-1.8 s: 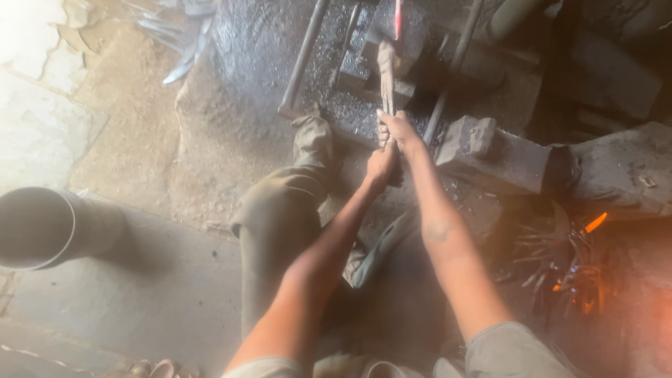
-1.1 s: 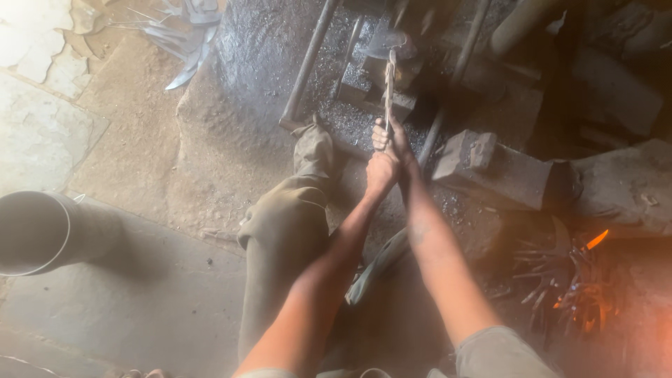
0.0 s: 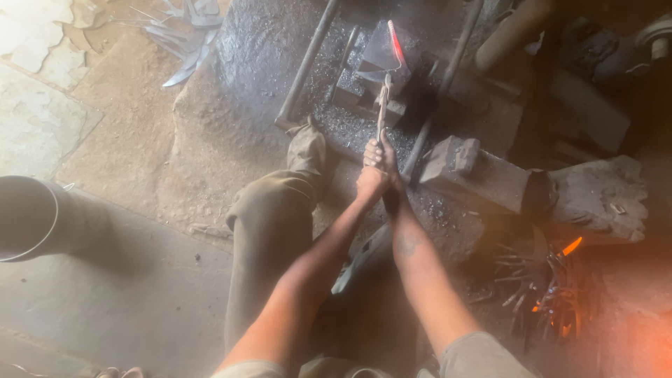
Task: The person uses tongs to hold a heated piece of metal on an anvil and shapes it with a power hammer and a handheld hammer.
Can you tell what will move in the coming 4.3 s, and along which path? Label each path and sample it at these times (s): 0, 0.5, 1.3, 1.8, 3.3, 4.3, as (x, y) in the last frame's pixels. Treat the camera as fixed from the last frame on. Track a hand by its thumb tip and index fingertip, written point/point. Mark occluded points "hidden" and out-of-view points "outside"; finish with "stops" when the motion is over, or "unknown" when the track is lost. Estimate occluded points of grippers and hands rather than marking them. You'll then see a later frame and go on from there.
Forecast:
long metal tongs: (381, 118) (380, 124) (380, 130) (379, 145) (371, 127) (375, 128)
sickle blade with red-hot tang: (402, 63) (406, 72) (409, 82) (401, 79) (395, 78) (402, 79)
left hand: (381, 167)/(372, 168) (372, 179)/(368, 182) (367, 185)/(359, 189) (371, 194)/(373, 215) (358, 182)/(351, 188) (362, 183)/(352, 190)
right hand: (383, 130)/(377, 144) (381, 138)/(376, 142) (380, 141)/(374, 154) (372, 153)/(370, 170) (370, 143)/(366, 154) (373, 142)/(371, 159)

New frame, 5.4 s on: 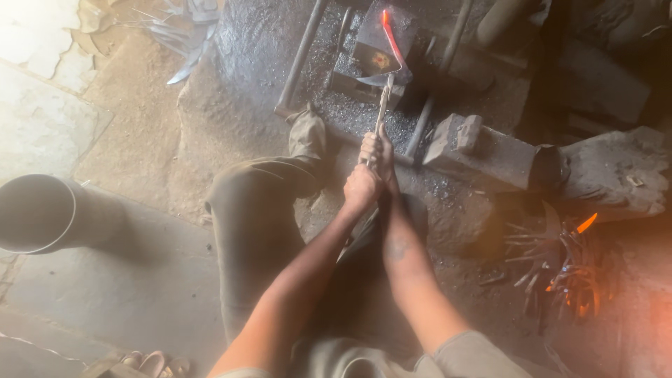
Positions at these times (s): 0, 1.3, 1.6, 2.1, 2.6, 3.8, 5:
sickle blade with red-hot tang: (400, 60) (392, 42) (388, 49) (399, 57) (390, 49) (396, 51) (397, 59)
left hand: (374, 168)/(367, 175) (365, 163)/(371, 186) (367, 173)/(374, 186) (362, 166)/(359, 178) (364, 171)/(375, 187) (364, 167)/(365, 181) (363, 165)/(359, 177)
right hand: (383, 124)/(379, 139) (365, 128)/(364, 145) (364, 130)/(365, 148) (375, 125)/(368, 142) (363, 132)/(366, 150) (367, 127)/(365, 144) (370, 120)/(366, 138)

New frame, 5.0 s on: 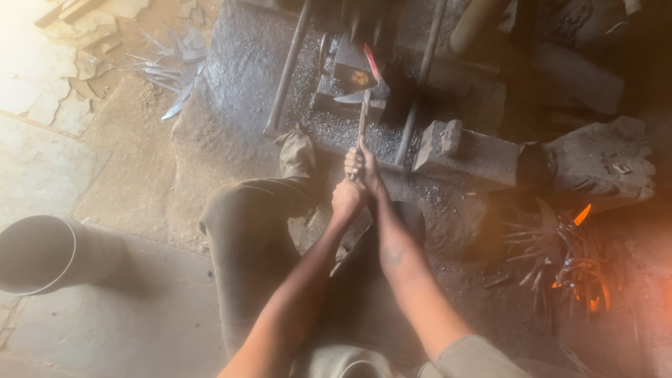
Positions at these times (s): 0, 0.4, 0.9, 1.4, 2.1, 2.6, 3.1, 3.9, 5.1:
long metal tongs: (362, 124) (360, 128) (357, 137) (362, 124) (361, 121) (363, 141) stops
left hand: (358, 181)/(356, 192) (359, 178)/(361, 194) (356, 176)/(362, 195) (357, 175)/(355, 188) (358, 174)/(355, 190) (358, 181)/(364, 201) (360, 183)/(363, 201) (358, 183)/(369, 203) (359, 184)/(369, 206)
right hand: (361, 138)/(359, 155) (357, 144)/(357, 157) (350, 145)/(352, 158) (360, 135)/(358, 151) (358, 137)/(358, 153) (355, 148)/(357, 163) (358, 146)/(359, 160) (354, 153)/(356, 169) (354, 154)/(356, 169)

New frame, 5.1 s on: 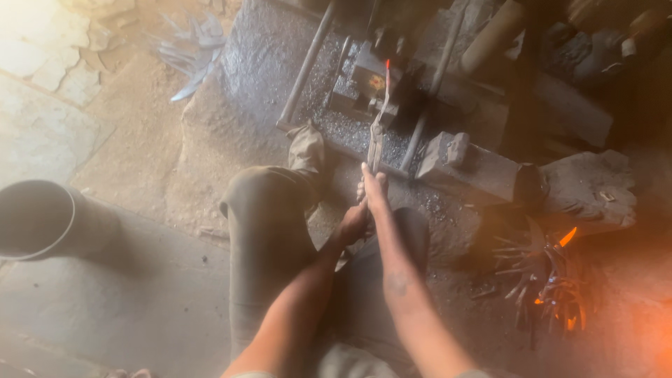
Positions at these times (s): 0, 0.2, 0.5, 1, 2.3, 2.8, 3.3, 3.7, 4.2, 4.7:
long metal tongs: (374, 155) (375, 152) (375, 148) (375, 154) (377, 142) (379, 146) (380, 148) (380, 138) stops
sickle blade with red-hot tang: (387, 97) (394, 103) (397, 99) (390, 86) (398, 88) (400, 90) (399, 86) (403, 90) (392, 79) (405, 97)
left hand: (366, 193)/(373, 215) (368, 196)/(366, 209) (367, 200)/(362, 208) (367, 194)/(376, 208) (371, 190)/(371, 208) (371, 189)/(374, 209) (373, 186)/(378, 206) (372, 192)/(366, 204) (370, 184)/(380, 201) (372, 189)/(366, 201)
right hand: (364, 163)/(365, 178) (371, 159)/(368, 175) (375, 157)/(371, 174) (365, 161)/(364, 176) (371, 155)/(369, 167) (372, 155)/(372, 168) (372, 157)/(372, 171) (377, 153)/(373, 167) (369, 153)/(369, 167) (379, 151)/(372, 165)

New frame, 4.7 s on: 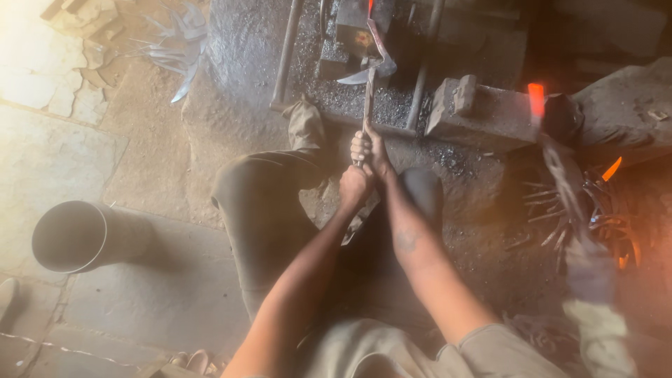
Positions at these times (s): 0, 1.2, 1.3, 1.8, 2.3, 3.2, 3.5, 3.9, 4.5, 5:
long metal tongs: (368, 109) (359, 117) (359, 118) (366, 121) (365, 118) (362, 119) (362, 125) (365, 123) (361, 124) (366, 138)
sickle blade with red-hot tang: (384, 55) (374, 60) (373, 53) (368, 45) (380, 61) (373, 62) (369, 55) (363, 54) (369, 64) (341, 51)
left hand: (365, 163)/(363, 176) (358, 172)/(356, 185) (361, 167)/(363, 178) (363, 164)/(374, 186) (365, 173)/(368, 187) (362, 174)/(362, 186) (364, 165)/(374, 187) (366, 166)/(379, 184) (365, 179)/(370, 194) (382, 186)/(379, 194)
right hand: (368, 120)/(364, 136) (358, 129)/(357, 145) (356, 129)/(359, 145) (356, 131)/(360, 146) (366, 128)/(363, 144) (364, 129)/(363, 145) (357, 130)/(361, 145) (357, 134)/(360, 147) (363, 133)/(363, 148) (359, 155)/(363, 163)

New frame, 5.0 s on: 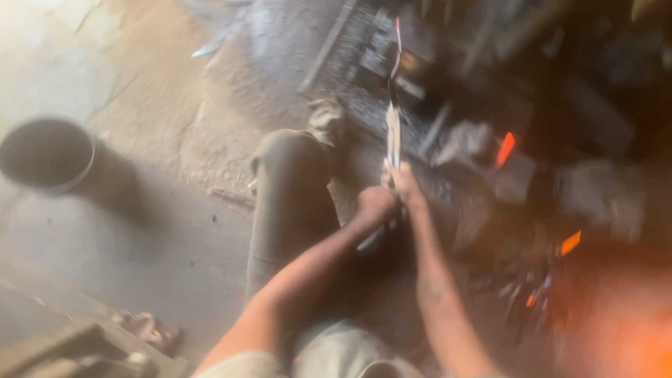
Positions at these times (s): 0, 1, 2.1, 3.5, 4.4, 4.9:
long metal tongs: (394, 147) (442, 148) (488, 219) (426, 92) (419, 99) (415, 88)
sickle blade with red-hot tang: (501, 166) (501, 166) (501, 166) (432, 41) (428, 46) (433, 35)
left hand: (397, 196)/(391, 203) (399, 222)/(391, 225) (424, 221)/(403, 216) (425, 132)/(425, 149) (420, 139)/(427, 157) (423, 151)/(412, 153)
right hand: (383, 161)/(385, 170) (436, 162)/(433, 161) (475, 215)/(473, 226) (417, 103)/(414, 112) (409, 115)/(412, 123) (407, 110)/(409, 122)

